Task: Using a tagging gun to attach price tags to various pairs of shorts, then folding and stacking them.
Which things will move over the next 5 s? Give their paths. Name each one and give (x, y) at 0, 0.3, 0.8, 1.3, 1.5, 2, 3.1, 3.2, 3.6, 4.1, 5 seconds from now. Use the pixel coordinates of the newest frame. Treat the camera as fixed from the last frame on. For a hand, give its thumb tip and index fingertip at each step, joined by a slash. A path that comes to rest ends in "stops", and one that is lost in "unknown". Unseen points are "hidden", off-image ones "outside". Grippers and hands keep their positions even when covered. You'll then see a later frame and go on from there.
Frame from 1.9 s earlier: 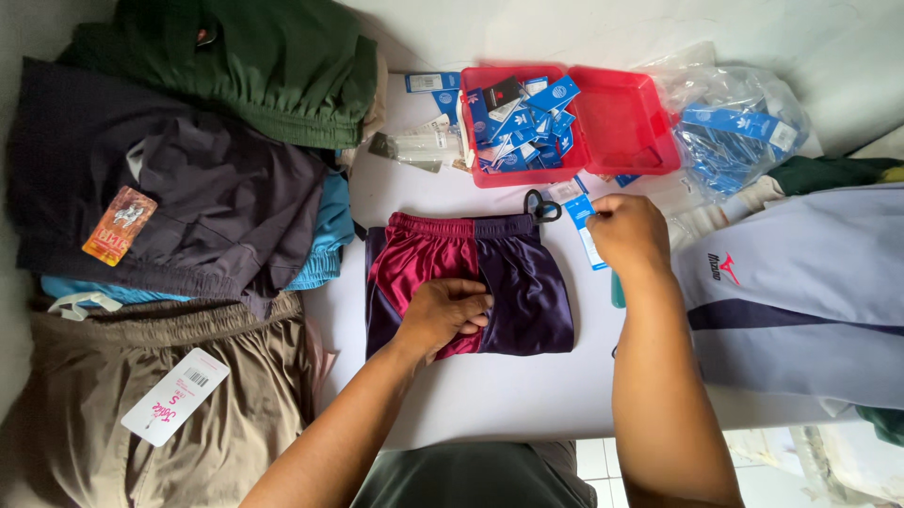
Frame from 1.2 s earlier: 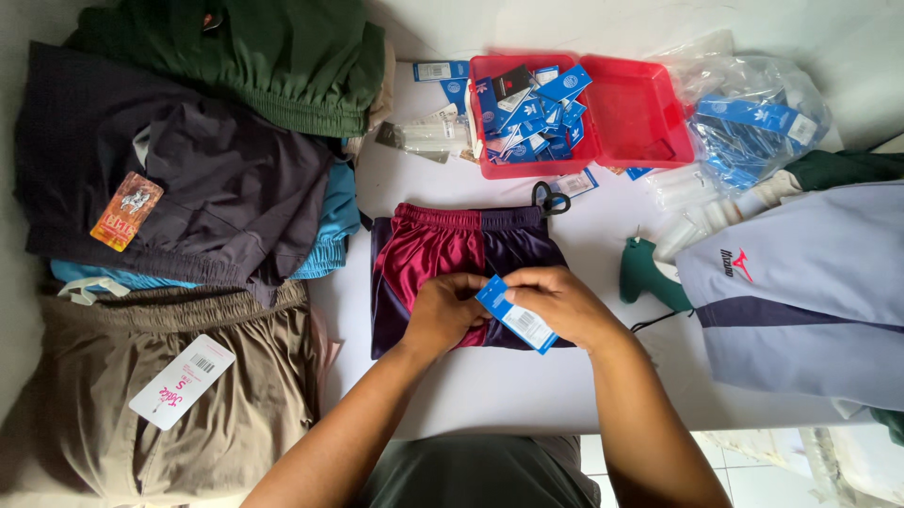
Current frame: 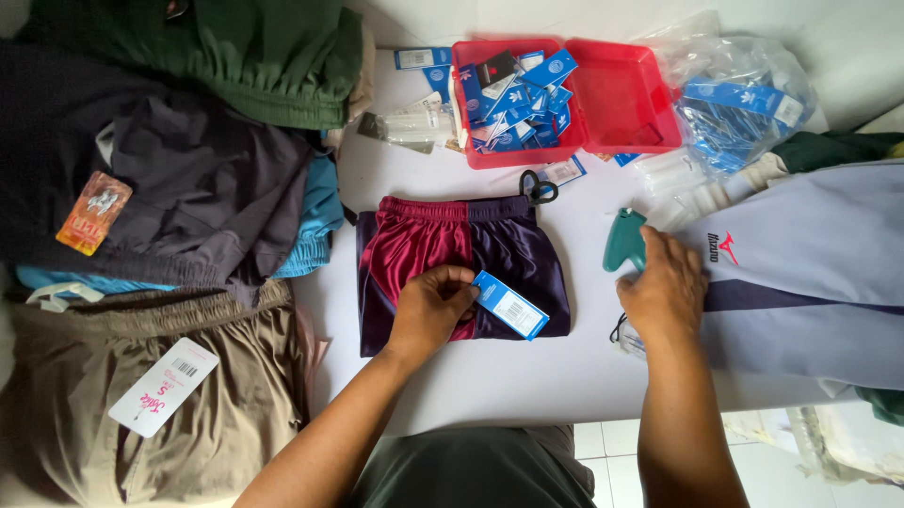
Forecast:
blue price tag: (510, 305) (510, 305) (508, 305) (493, 285) (491, 284) stops
green tagging gun: (626, 244) (617, 254) (558, 273) (517, 310) (513, 313) (510, 316) (510, 318) (511, 319) (514, 318) (505, 315) (500, 314)
right hand: (624, 283)/(645, 231) (615, 277)/(635, 245) (546, 294)/(537, 271) (528, 334)/(515, 297) (521, 332)/(513, 297) (517, 328)/(509, 299) (528, 328)/(507, 296) (529, 328)/(508, 296) (533, 327)/(510, 296) (527, 326)/(504, 292) (499, 321)/(505, 302)

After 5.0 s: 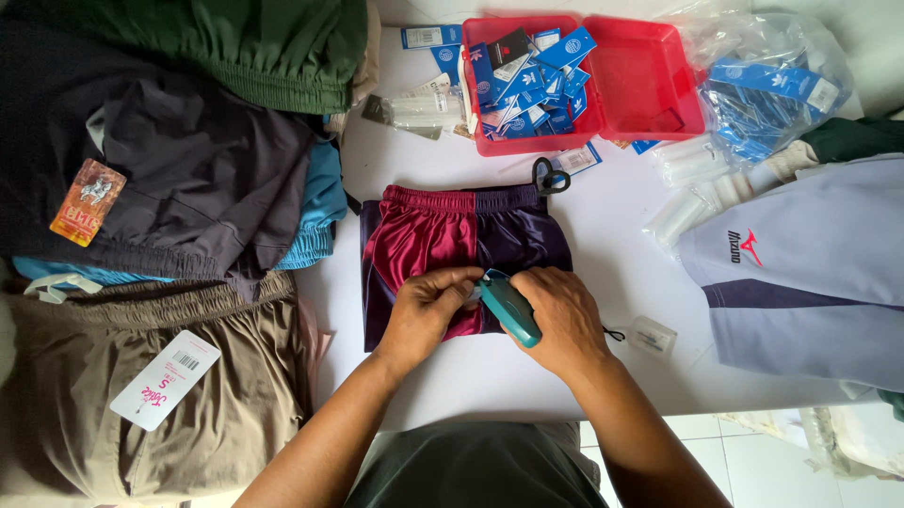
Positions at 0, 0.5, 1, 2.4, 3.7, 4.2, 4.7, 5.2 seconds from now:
magenta and purple shorts: (466, 260) (466, 260) (466, 260) (466, 260) (369, 348) (152, 395) (148, 403) (137, 410)
blue price tag: (494, 275) (495, 276) (496, 277) (509, 286) (430, 391) (216, 450) (172, 477) (160, 476)
green tagging gun: (510, 310) (510, 310) (515, 308) (605, 229) (614, 242) stops
left hand: (473, 290)/(489, 273) (478, 307)/(488, 273) (489, 301)/(486, 276) (392, 283)/(354, 249) (275, 345)/(269, 318) (35, 395)/(1, 376) (10, 402)/outside (125, 356)/(67, 313)
right hand: (508, 315)/(514, 296) (503, 312)/(520, 308) (513, 323)/(519, 300) (599, 254)/(619, 217) (453, 339)/(454, 301) (228, 413)/(235, 365) (237, 420)/(278, 388) (176, 446)/(133, 375)

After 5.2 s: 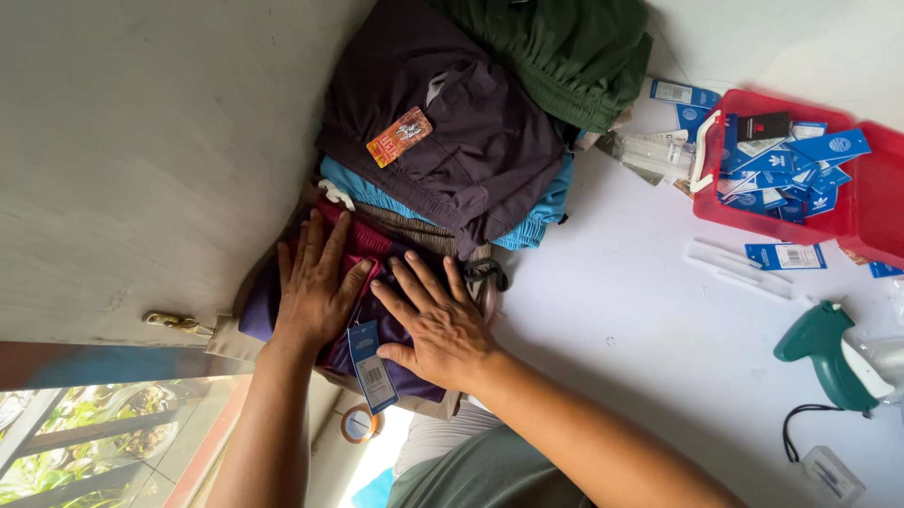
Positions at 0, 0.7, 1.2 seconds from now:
right hand: (377, 349)/(372, 279) (388, 342)/(385, 277) (371, 379)/(377, 301)

